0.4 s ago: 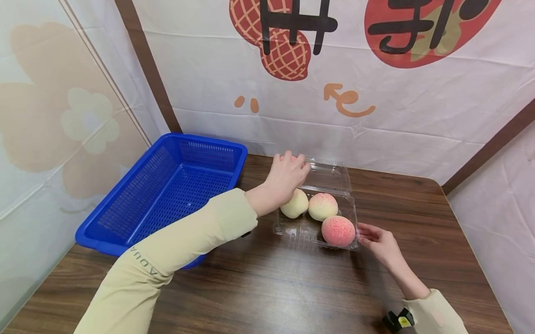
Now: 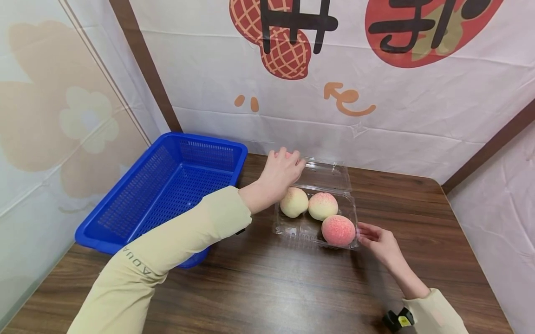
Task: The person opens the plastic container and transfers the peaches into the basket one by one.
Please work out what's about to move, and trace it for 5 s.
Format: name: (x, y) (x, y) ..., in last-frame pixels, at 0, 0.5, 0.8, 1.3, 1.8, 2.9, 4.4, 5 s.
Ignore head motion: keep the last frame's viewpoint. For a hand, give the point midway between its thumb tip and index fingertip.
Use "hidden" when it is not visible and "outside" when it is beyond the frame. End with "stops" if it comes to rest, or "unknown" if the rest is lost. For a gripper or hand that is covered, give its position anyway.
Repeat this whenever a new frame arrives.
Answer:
pink and cream peach: (290, 168) (284, 166) (279, 164) (275, 164) (266, 162) (245, 158) (233, 153) (229, 153)
left hand: (282, 171) (275, 169) (274, 168) (268, 166) (257, 165) (240, 165) (229, 160) (226, 159)

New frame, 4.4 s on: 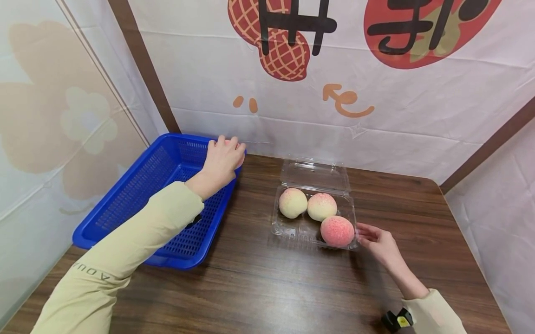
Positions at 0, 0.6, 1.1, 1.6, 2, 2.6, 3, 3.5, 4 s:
pink and cream peach: (232, 155) (228, 155) (222, 153) (219, 153) (215, 151) (208, 151) (205, 151) (200, 153) (194, 155)
left hand: (228, 162) (225, 160) (220, 159) (214, 157) (211, 156) (205, 155) (202, 155) (196, 157) (191, 158)

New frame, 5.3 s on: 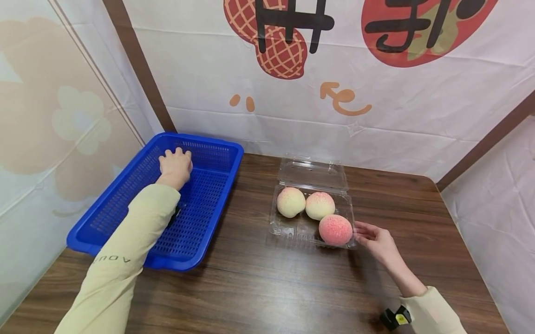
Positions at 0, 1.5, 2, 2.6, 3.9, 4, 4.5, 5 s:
pink and cream peach: (179, 164) (175, 172) (171, 173) stops
left hand: (177, 163) (178, 163) (184, 155) (189, 152) (211, 152) (212, 151) (219, 152) (225, 153)

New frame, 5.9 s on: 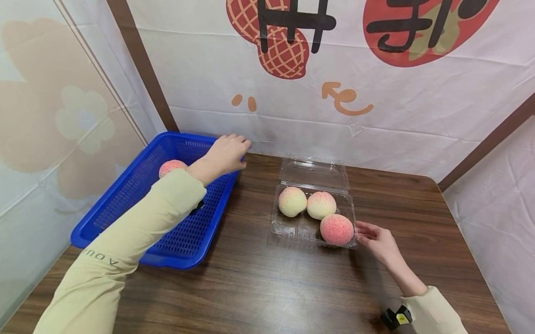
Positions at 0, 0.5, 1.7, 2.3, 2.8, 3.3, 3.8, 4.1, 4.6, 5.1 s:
left hand: (237, 157) (243, 159) (258, 162) (265, 167) (270, 171) (273, 174) (278, 180) (280, 183) (282, 186) (283, 189)

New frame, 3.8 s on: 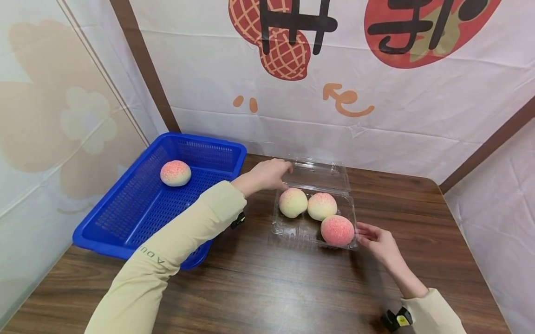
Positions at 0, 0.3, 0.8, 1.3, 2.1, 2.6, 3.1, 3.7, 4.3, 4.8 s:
left hand: (279, 181) (281, 183) (283, 186) (284, 189) (286, 198) (288, 200) (290, 202) stops

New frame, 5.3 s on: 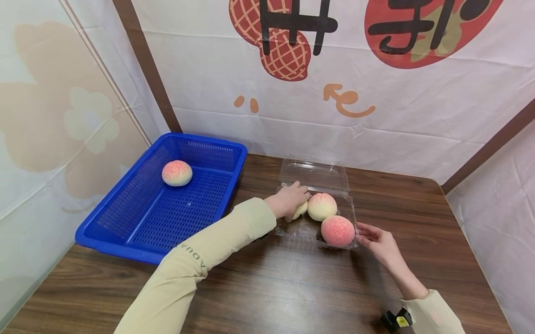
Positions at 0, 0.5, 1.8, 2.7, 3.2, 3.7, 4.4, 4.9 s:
pale yellow peach with pink blush: (294, 204) (294, 203) (295, 198) (294, 192) (293, 190) (294, 187) (296, 183) (297, 182)
left hand: (288, 207) (287, 207) (287, 203) (287, 196) (286, 195) (288, 192) (289, 189) (290, 187)

